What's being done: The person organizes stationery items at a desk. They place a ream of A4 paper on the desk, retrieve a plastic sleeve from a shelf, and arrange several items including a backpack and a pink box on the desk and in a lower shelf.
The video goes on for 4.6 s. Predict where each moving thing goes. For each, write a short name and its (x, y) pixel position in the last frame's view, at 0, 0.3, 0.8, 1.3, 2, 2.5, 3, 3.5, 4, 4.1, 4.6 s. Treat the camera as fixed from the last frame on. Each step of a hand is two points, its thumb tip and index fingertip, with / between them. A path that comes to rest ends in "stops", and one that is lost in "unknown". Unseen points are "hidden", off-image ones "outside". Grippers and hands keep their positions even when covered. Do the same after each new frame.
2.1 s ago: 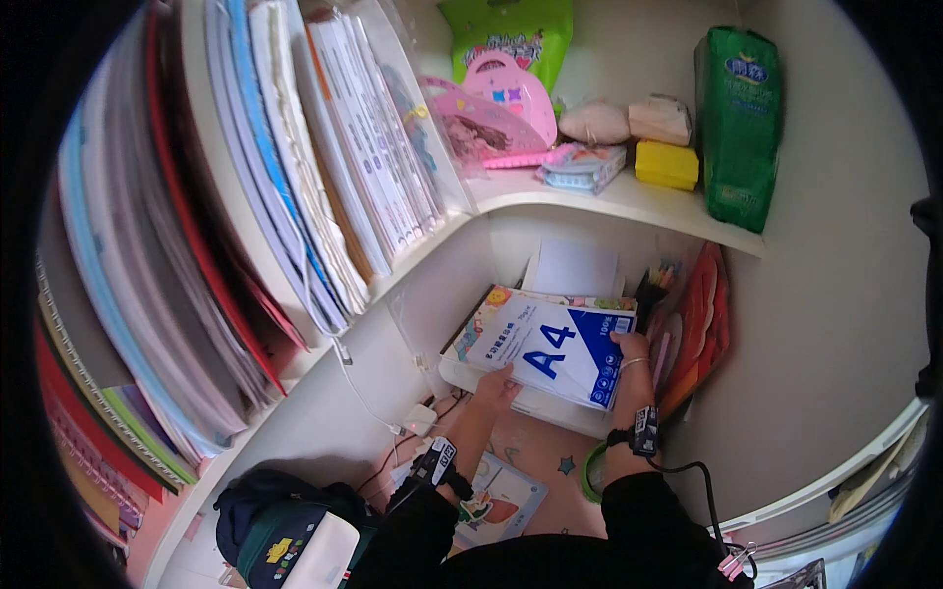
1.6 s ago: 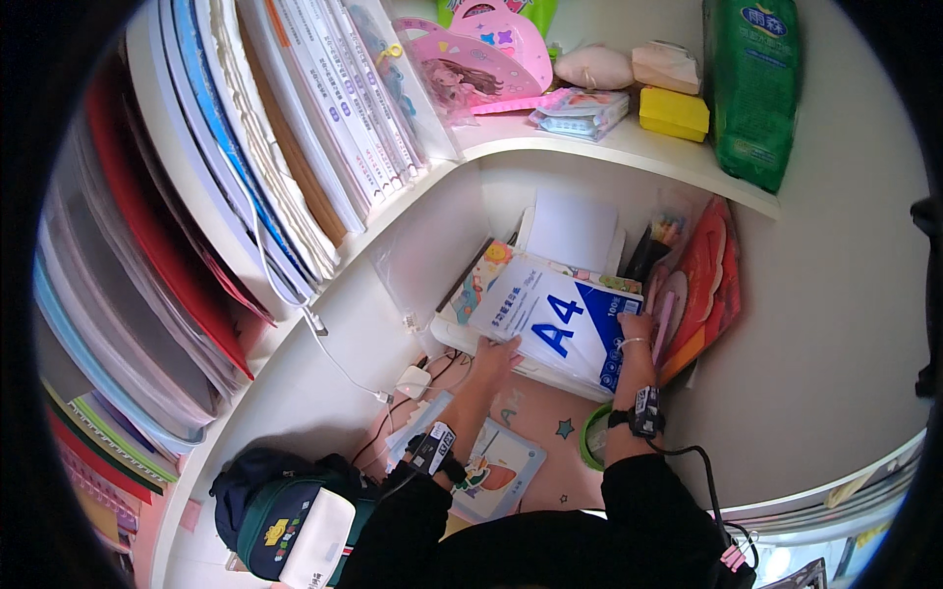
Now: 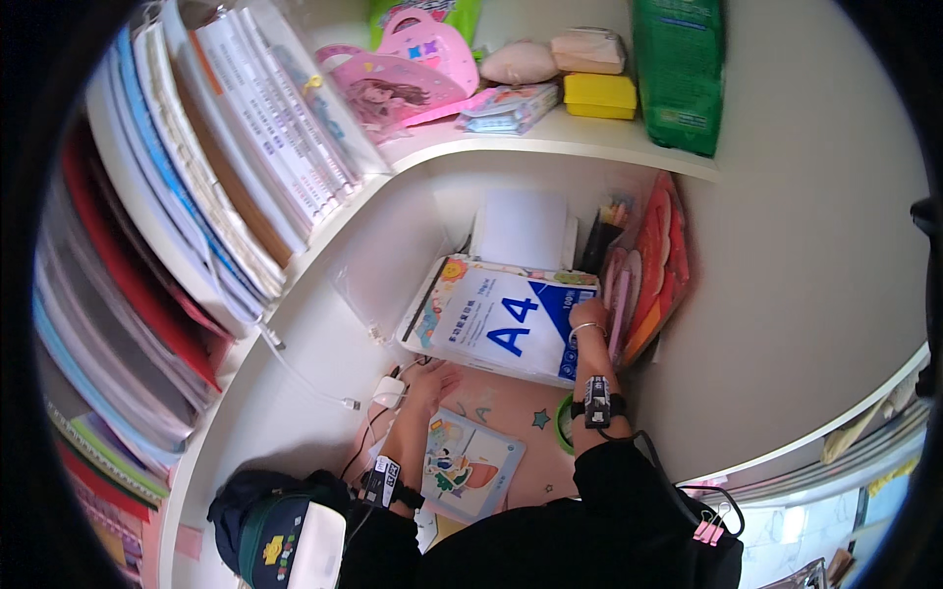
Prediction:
left hand: (448, 364)/(452, 361) (428, 387)/(428, 374) unknown
right hand: (581, 305)/(590, 305) (580, 304)/(596, 300) (544, 282)/(566, 268) (532, 274)/(561, 259) (511, 289)/(537, 260) (510, 292)/(534, 265) (434, 293)/(430, 269) outside (390, 238)/(384, 196) (383, 239)/(380, 200) (417, 249)/(416, 218)

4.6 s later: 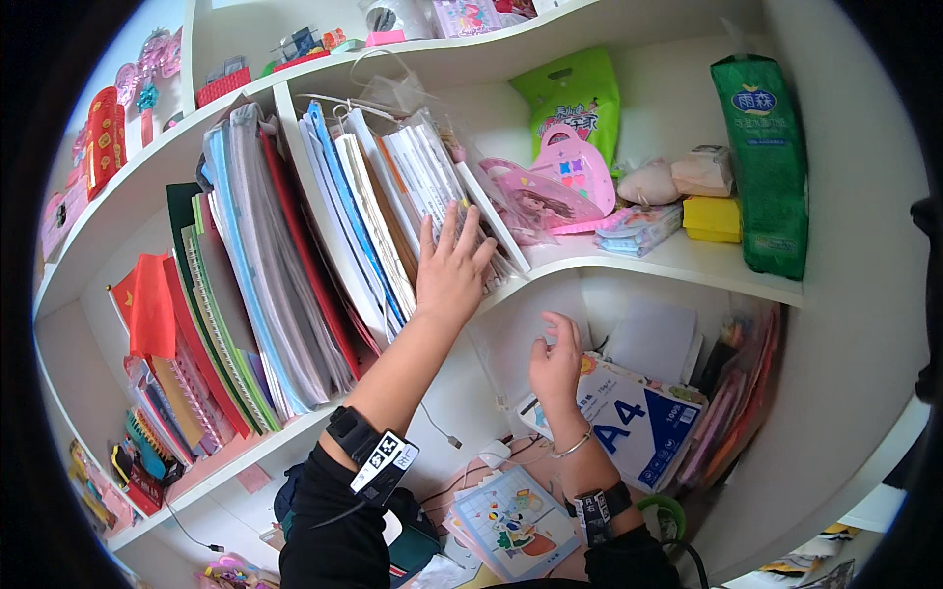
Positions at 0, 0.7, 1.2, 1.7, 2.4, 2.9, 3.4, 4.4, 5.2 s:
right hand: (544, 338)/(547, 314) (554, 347)/(559, 327) (554, 351)/(556, 333) (534, 269)/(543, 258) (551, 249)/(556, 241) (552, 250)/(556, 239) unknown

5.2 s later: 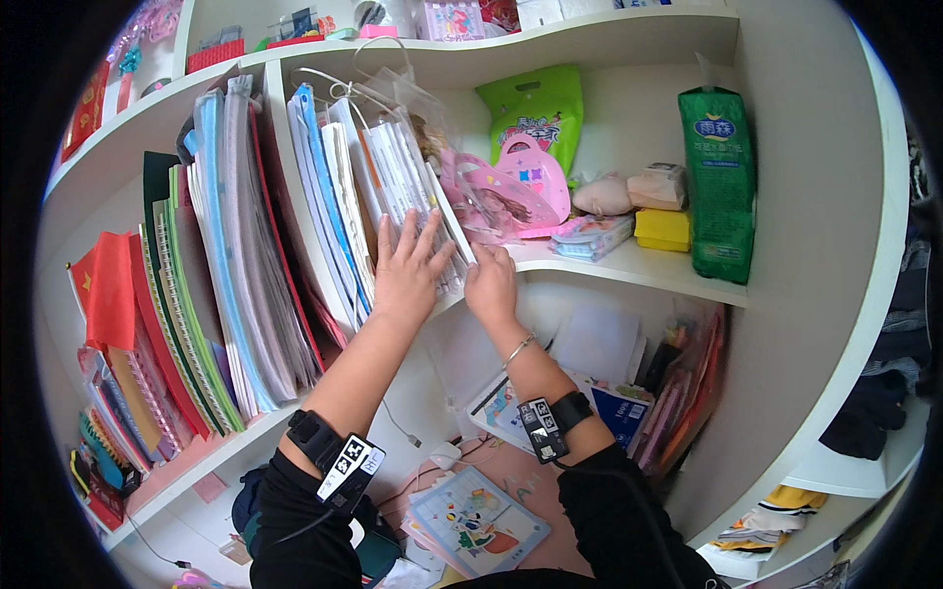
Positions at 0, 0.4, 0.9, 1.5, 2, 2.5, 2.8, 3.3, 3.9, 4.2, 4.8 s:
white picture frame in clear plastic sleeve: (449, 212) (466, 231) stops
stack of cartoon picture sheets: (477, 526) (477, 526) (477, 526) (477, 526) (477, 536) (472, 536) (469, 547) (463, 544) stops
left hand: (432, 271)/(452, 244) (450, 317)/(461, 290) (441, 502)/(446, 483) (420, 554)/(431, 555) (441, 545)/(447, 549) (438, 542)/(435, 544) (445, 551)/(452, 547) (446, 551)/(431, 542) (446, 567)/(418, 552) (407, 559)/(429, 565) (419, 544)/(420, 538)
right hand: (479, 265)/(476, 247) (478, 302)/(472, 307) (529, 408)/(523, 413) (532, 503)/(540, 496) (530, 527)/(539, 529) (515, 538)/(513, 529) (514, 549)/(508, 536) (496, 545)/(510, 523) (501, 554)/(506, 530) (507, 546)/(511, 536) (507, 530)/(509, 514)

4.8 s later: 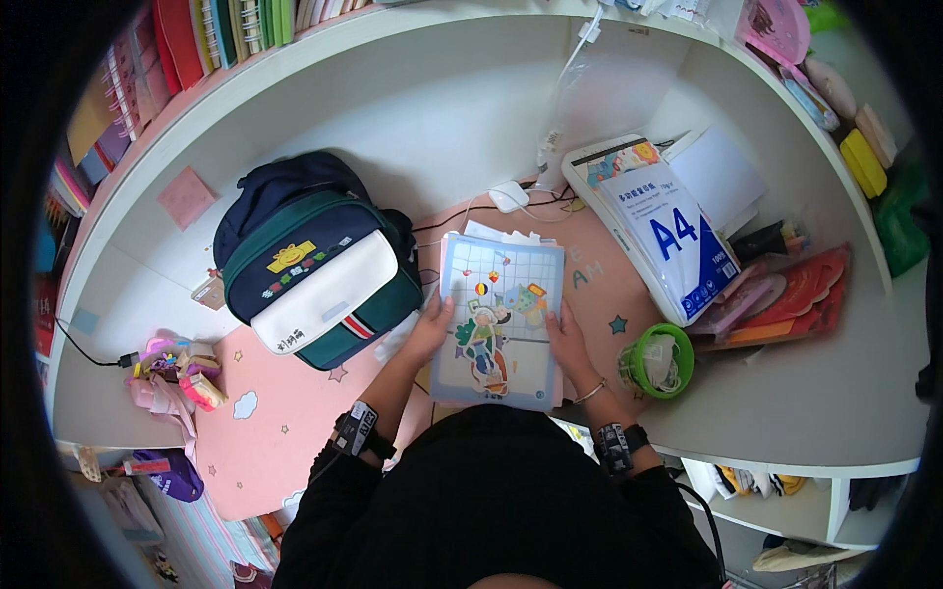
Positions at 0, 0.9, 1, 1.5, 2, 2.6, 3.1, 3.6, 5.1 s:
stack of cartoon picture sheets: (498, 321) (514, 319) (507, 315) (509, 318) (558, 299) stops
left hand: (448, 297)/(444, 287) (480, 329)/(480, 314) (469, 326)/(467, 313) (473, 331)/(475, 324) (523, 341)/(529, 336) (518, 339)/(522, 339) (517, 342)/(520, 344) (512, 341)/(517, 338) (468, 335)/(476, 331)
right hand: (550, 314)/(556, 295) (553, 324)/(557, 309) (550, 326)/(551, 313) (563, 337)/(565, 321) (612, 299)/(614, 294) (598, 304)/(603, 296) (590, 303)/(598, 288) (584, 299)/(603, 284) (686, 315)/(700, 315)

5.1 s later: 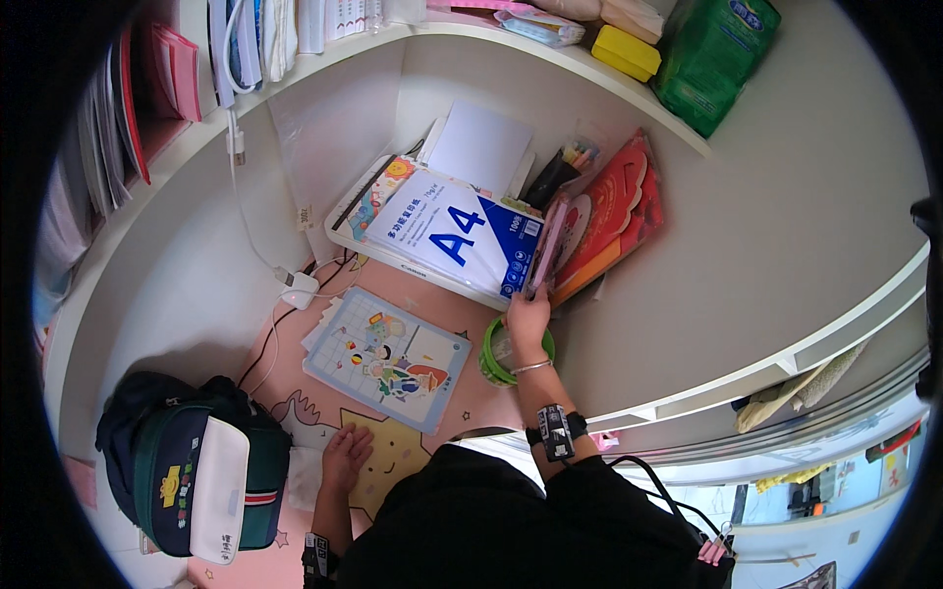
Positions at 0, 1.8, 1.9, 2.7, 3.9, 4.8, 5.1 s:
red decorative packets: (611, 211) (611, 208) (608, 205) (597, 196) (577, 194) (593, 194) (598, 196)
flat brown board: hidden (638, 247) (638, 247) (638, 247) (592, 211) (598, 213) (594, 235)
right hand: (515, 293)/(529, 283) (545, 284)/(577, 275) (543, 284)/(572, 273) (534, 286)/(558, 268) (530, 276)/(562, 265) (515, 285)/(560, 267) (508, 293)/(544, 265)

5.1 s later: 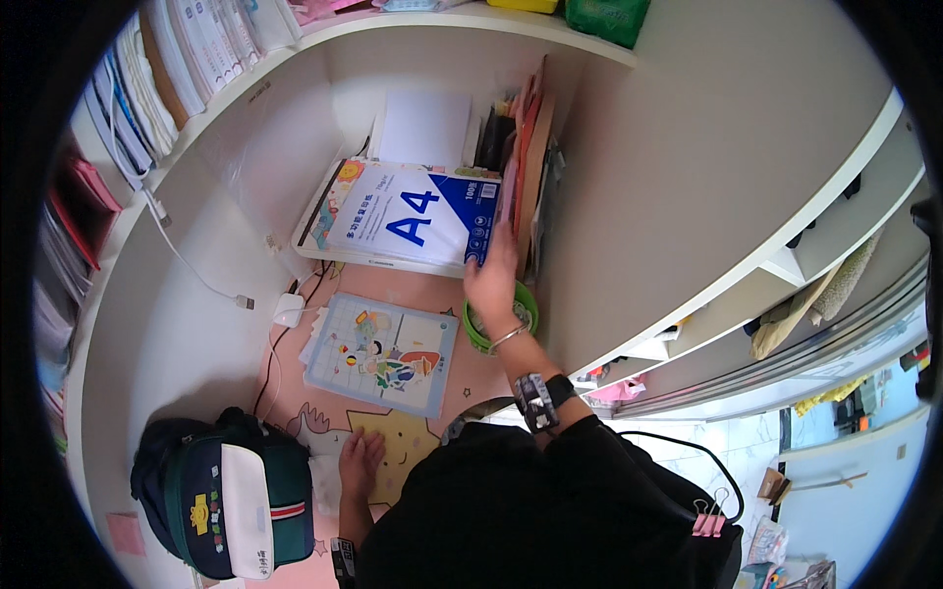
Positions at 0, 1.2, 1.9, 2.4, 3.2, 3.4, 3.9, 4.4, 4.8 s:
red decorative packets: (526, 140) (564, 147) stops
left hand: (360, 441)/(361, 429) (361, 442)/(362, 431) (362, 441)/(362, 429) (362, 442)/(363, 431) (362, 442)/(363, 432) (362, 442)/(363, 432) (361, 438)/(362, 428) (371, 450)/(373, 439) (356, 580)/(352, 569)
right hand: (475, 261)/(504, 224) (456, 326)/(460, 299) (536, 155)/(579, 152) (514, 184)/(535, 173) (509, 228)/(522, 216) (502, 224)/(525, 203) (442, 325)/(440, 295) (510, 467)/(521, 457) (506, 475)/(511, 474)

